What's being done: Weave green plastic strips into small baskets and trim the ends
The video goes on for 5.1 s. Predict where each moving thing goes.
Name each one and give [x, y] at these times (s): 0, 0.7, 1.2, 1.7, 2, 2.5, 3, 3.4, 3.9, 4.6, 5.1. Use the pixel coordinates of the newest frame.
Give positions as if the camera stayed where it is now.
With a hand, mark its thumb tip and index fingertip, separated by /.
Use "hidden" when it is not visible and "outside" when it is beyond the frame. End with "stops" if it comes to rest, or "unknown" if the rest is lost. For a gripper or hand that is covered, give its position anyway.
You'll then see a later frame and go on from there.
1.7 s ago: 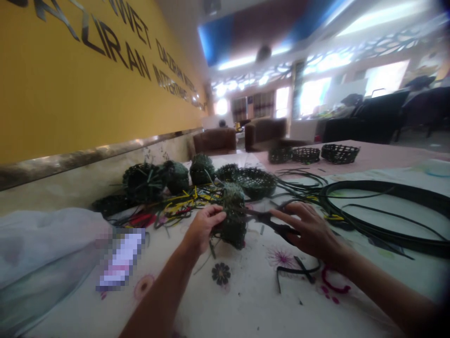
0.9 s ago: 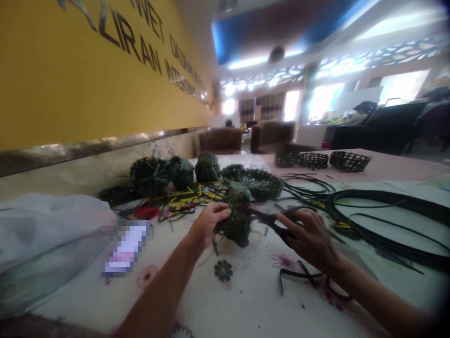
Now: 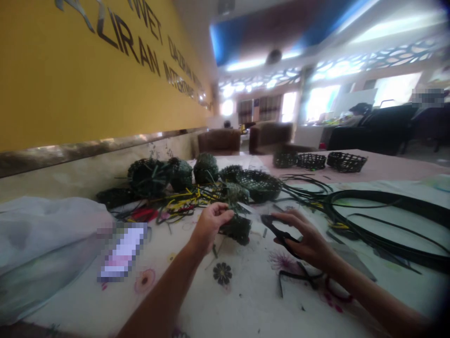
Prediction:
green woven basket with loose strip ends: [236, 215] [235, 216] [235, 218] [234, 225] [235, 226] [237, 227] [239, 228] [239, 229] [239, 229] [244, 230] [248, 231]
black-handled scissors: [271, 223] [270, 223] [269, 224] [270, 226] [270, 228] [272, 227] [275, 227] [272, 228] [274, 229] [279, 227] [282, 227]
left hand: [237, 211]/[230, 208] [232, 209]/[222, 206] [229, 207]/[228, 216] [228, 213]/[223, 221] [233, 216]/[222, 222] [235, 218]/[225, 224] [238, 220]/[225, 226] [237, 220]/[225, 227] [238, 220]/[227, 226] [244, 226]/[232, 230] [246, 228]/[233, 230]
right hand: [276, 235]/[272, 215] [274, 234]/[271, 215] [274, 235]/[270, 216] [278, 236]/[272, 218] [280, 237]/[271, 219] [282, 236]/[274, 218] [287, 234]/[276, 217] [280, 233]/[271, 217] [281, 233]/[271, 221] [292, 229]/[280, 214] [295, 226]/[282, 215]

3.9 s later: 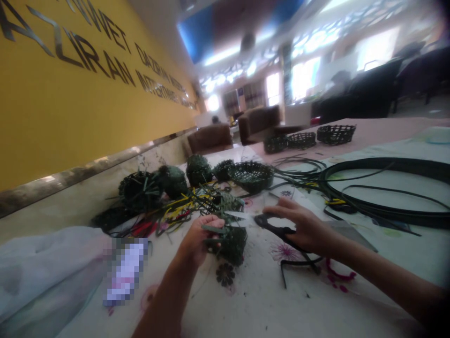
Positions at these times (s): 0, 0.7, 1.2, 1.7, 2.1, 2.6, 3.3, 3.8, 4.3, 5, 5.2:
green woven basket with loose strip ends: [230, 230] [234, 230] [238, 230] [237, 229] [237, 229] [237, 225] [237, 224] [226, 218] [227, 217] [227, 214] [232, 213]
black-handled scissors: [266, 222] [270, 219] [274, 219] [272, 220] [273, 220] [277, 224] [277, 223] [302, 187] [300, 205] [295, 212] [296, 215]
left hand: [227, 221]/[218, 229] [232, 226]/[223, 232] [235, 228]/[225, 232] [235, 228]/[226, 233] [236, 228]/[227, 232] [243, 233]/[233, 236] [245, 231]/[234, 238] [235, 226]/[228, 232] [237, 225]/[228, 231] [229, 217]/[218, 224] [231, 217]/[220, 225]
right hand: [273, 225]/[262, 215] [282, 219]/[268, 206] [285, 215]/[271, 206] [285, 220]/[269, 209] [290, 220]/[270, 211] [295, 218]/[273, 212] [294, 218]/[273, 209] [317, 189]/[302, 178] [305, 213]/[298, 199] [306, 221]/[293, 206] unknown

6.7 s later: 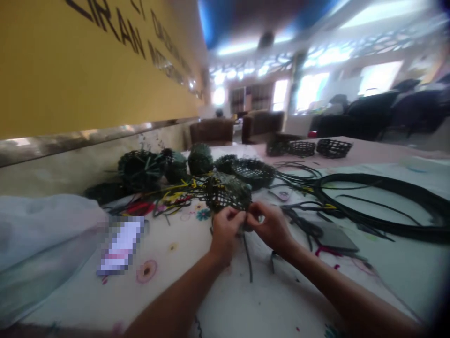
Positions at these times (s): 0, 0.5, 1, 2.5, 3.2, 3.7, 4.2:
green woven basket with loose strip ends: [229, 197] [232, 195] [235, 195] [238, 199] [241, 198] stops
left hand: [246, 212]/[243, 219] [248, 213]/[242, 220] [251, 213]/[250, 217] [251, 210]/[245, 206] [249, 209]/[244, 212] [237, 199]/[238, 206] [229, 205]/[234, 201]
right hand: [249, 214]/[252, 219] [252, 216]/[255, 220] [256, 213]/[257, 217] [253, 208]/[253, 200] [253, 206]/[255, 202] [255, 203]/[256, 206] [254, 204]/[250, 207]

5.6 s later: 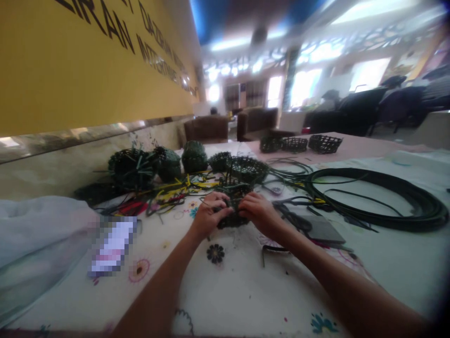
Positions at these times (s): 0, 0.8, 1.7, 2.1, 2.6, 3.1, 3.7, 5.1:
green woven basket with loose strip ends: [233, 206] [236, 205] [245, 197] [244, 199] [249, 203] [248, 203] [249, 208] [250, 207]
left hand: [233, 209]/[228, 215] [228, 200]/[233, 199] [236, 206]/[237, 197] [238, 207]/[234, 210] [240, 210]/[235, 215] [239, 214]/[233, 213] [242, 216]/[243, 219] [249, 216]/[242, 219]
right hand: [237, 211]/[239, 214] [251, 199]/[248, 189] [253, 192]/[258, 180] [255, 190]/[259, 179] [261, 187]/[262, 182] [262, 186]/[262, 181] [255, 191]/[257, 180] [256, 192]/[261, 180]

